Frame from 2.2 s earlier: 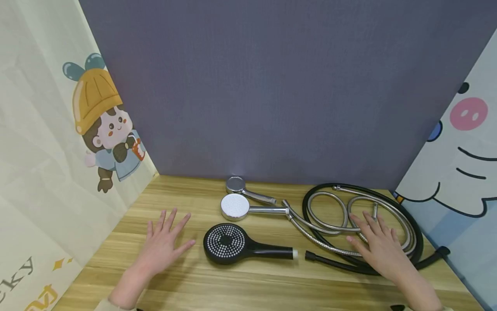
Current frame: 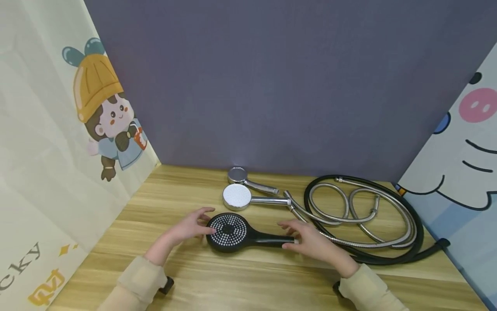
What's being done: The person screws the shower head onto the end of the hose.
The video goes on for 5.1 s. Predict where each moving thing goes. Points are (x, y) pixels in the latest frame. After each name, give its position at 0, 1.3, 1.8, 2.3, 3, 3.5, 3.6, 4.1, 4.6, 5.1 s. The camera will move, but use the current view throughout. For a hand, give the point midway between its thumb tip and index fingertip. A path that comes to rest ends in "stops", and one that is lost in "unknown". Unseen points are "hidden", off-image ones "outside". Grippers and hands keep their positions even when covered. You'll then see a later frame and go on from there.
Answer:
black shower head: (238, 233) (240, 234) (241, 230) (243, 224) (244, 216) (246, 209) (247, 209) (248, 206) (247, 209) (248, 215)
left hand: (216, 221) (217, 228) (219, 222) (221, 212) (221, 199) (227, 188) (228, 186) (232, 180) (236, 181) (242, 184)
right hand: (282, 236) (284, 245) (288, 244) (291, 242) (288, 241) (285, 240) (284, 240) (281, 238) (274, 235) (263, 233)

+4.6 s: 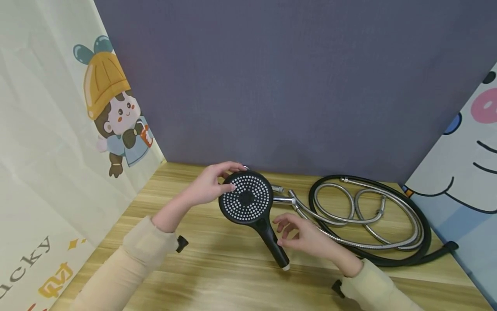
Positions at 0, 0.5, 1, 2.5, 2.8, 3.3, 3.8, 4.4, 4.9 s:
black shower head: (252, 207) (253, 214) (254, 212) (262, 205) (267, 201) (272, 197) (277, 190) (285, 182) (285, 181)
left hand: (241, 180) (247, 183) (249, 180) (249, 170) (245, 173) (240, 183) (240, 196) (257, 213) (270, 220)
right hand: (278, 234) (268, 232) (267, 228) (271, 232) (274, 229) (277, 225) (281, 218) (287, 210) (286, 209)

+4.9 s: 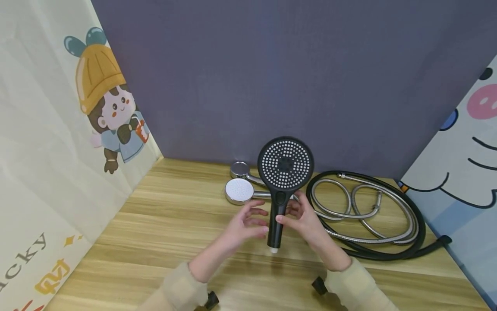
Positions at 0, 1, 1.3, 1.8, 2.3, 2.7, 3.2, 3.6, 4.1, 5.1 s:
black shower head: (283, 178) (279, 181) (281, 182) (282, 181) (273, 182) (259, 179) (247, 176) (236, 174) (225, 174) (221, 175)
left hand: (268, 216) (274, 223) (274, 222) (277, 222) (273, 222) (263, 220) (251, 213) (241, 210) (231, 211) (229, 212)
right hand: (284, 205) (280, 207) (281, 206) (282, 207) (282, 211) (291, 214) (302, 218) (311, 229) (322, 240) (326, 250)

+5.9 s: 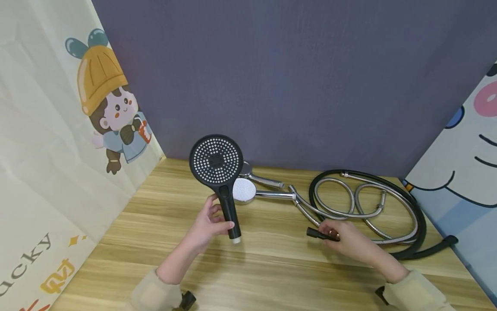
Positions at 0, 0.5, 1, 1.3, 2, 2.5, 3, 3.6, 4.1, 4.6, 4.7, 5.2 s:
black shower head: (221, 174) (217, 170) (213, 166) (219, 163) (228, 159) (230, 163) (235, 166) stops
black hose: (420, 216) (416, 215) (410, 215) (409, 215) (407, 214) stops
left hand: (230, 209) (232, 205) (236, 197) (242, 194) (256, 186) (261, 184) (267, 187) (269, 189) stops
right hand: (324, 240) (317, 230) (312, 223) (311, 220) (307, 215) stops

